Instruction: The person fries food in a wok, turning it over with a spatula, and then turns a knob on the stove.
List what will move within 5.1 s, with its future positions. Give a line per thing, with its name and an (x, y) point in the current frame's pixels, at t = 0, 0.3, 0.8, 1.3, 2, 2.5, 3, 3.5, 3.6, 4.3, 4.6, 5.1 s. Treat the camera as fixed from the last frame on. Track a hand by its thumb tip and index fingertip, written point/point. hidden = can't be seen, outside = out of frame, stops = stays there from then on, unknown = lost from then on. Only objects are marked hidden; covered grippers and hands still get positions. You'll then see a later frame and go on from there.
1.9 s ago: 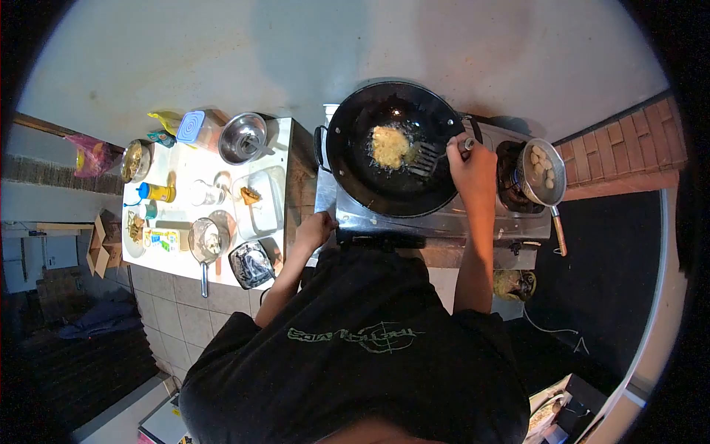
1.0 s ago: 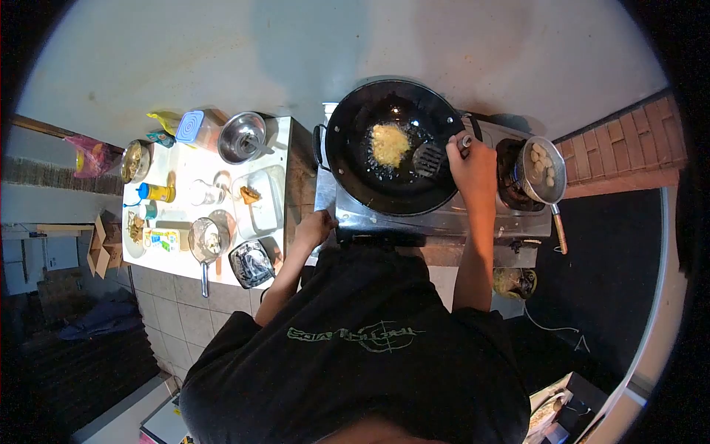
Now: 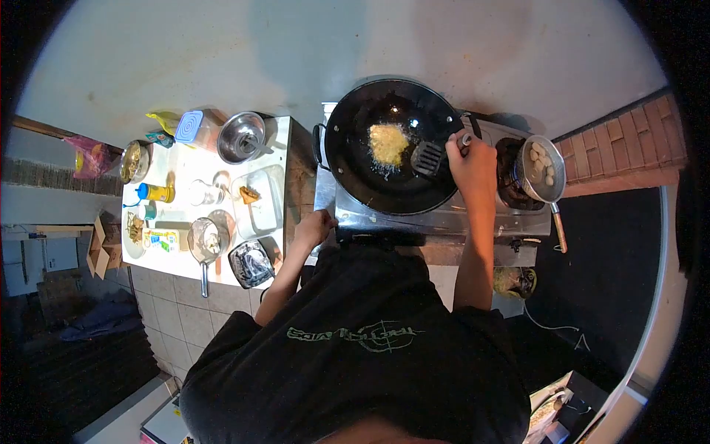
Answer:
right hand: (456, 137)/(460, 146) (456, 136)/(460, 146) (461, 144)/(464, 152) (460, 139)/(465, 148) (456, 134)/(461, 142) (453, 144)/(454, 148) (448, 138)/(445, 143) (461, 138)/(462, 139) (466, 136)/(467, 137) (458, 144)/(462, 143) (460, 141)/(464, 143) (452, 133)/(455, 141)

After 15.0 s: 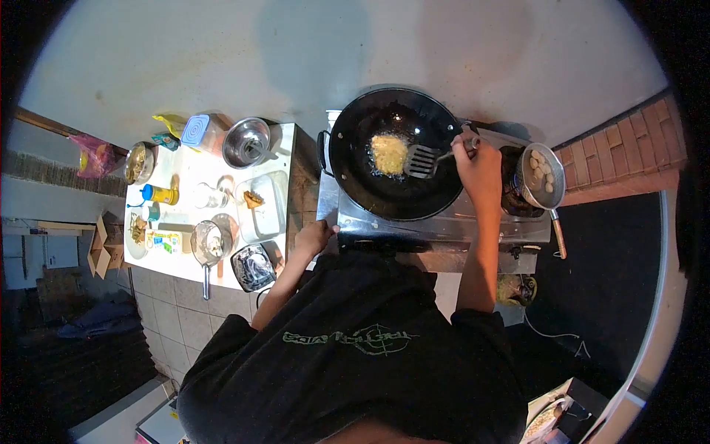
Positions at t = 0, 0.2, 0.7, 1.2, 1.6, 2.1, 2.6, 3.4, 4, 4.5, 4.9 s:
slotted metal spatula: (436, 159) (435, 159) (441, 159) (438, 146) (438, 142) (437, 144) (441, 153) (433, 158) (432, 163) (427, 162) (427, 154)

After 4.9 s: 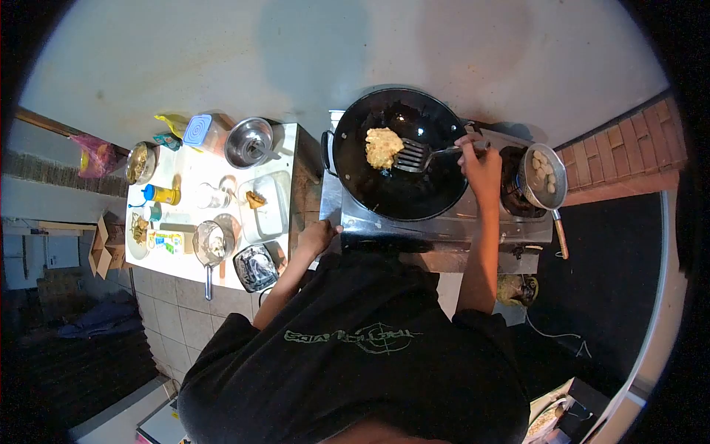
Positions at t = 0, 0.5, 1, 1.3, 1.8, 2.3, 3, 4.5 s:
slotted metal spatula: (432, 154) (424, 145) (415, 145) (449, 143) (458, 159) (458, 145) stops
golden fritter: (383, 148) (374, 146) (367, 150) (399, 160) stops
left hand: (342, 226)/(327, 232) (339, 238)/(324, 240) (358, 254)/(346, 251) (364, 269)/(354, 265) (334, 232)/(328, 232) (352, 243)/(340, 230) (367, 244)/(345, 234) (345, 231)/(343, 237)
right hand: (466, 141)/(460, 146) (454, 132)/(452, 137) (440, 131)/(439, 137) (476, 130)/(477, 132) (476, 144)/(478, 143) (478, 127)/(479, 131) (469, 126)/(470, 127) (475, 120)/(475, 122)

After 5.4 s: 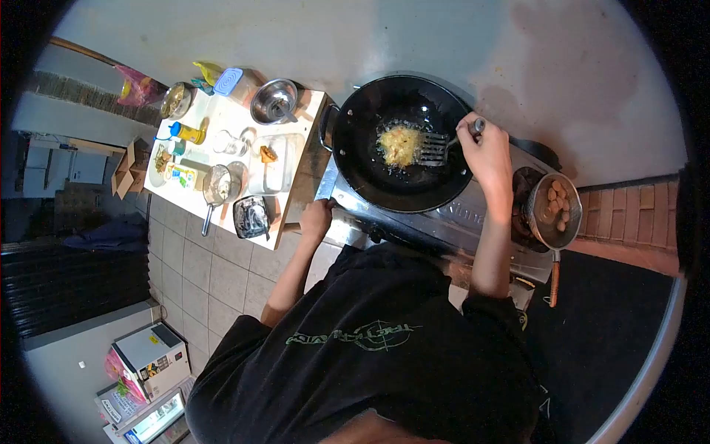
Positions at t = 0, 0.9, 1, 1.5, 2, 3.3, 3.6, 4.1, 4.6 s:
slotted metal spatula: (446, 144) (443, 150) (441, 150) (441, 159) (436, 156) (441, 148) stops
left hand: (334, 202)/(330, 206) (335, 205)/(330, 207) (341, 208)/(330, 205) (356, 231)/(332, 205) (361, 236)/(333, 208) stops
right hand: (465, 126)/(466, 129) (463, 129)/(468, 135) (460, 129)/(466, 135) (453, 131)/(468, 146) (449, 130)/(464, 146) (455, 129)/(465, 139) stops

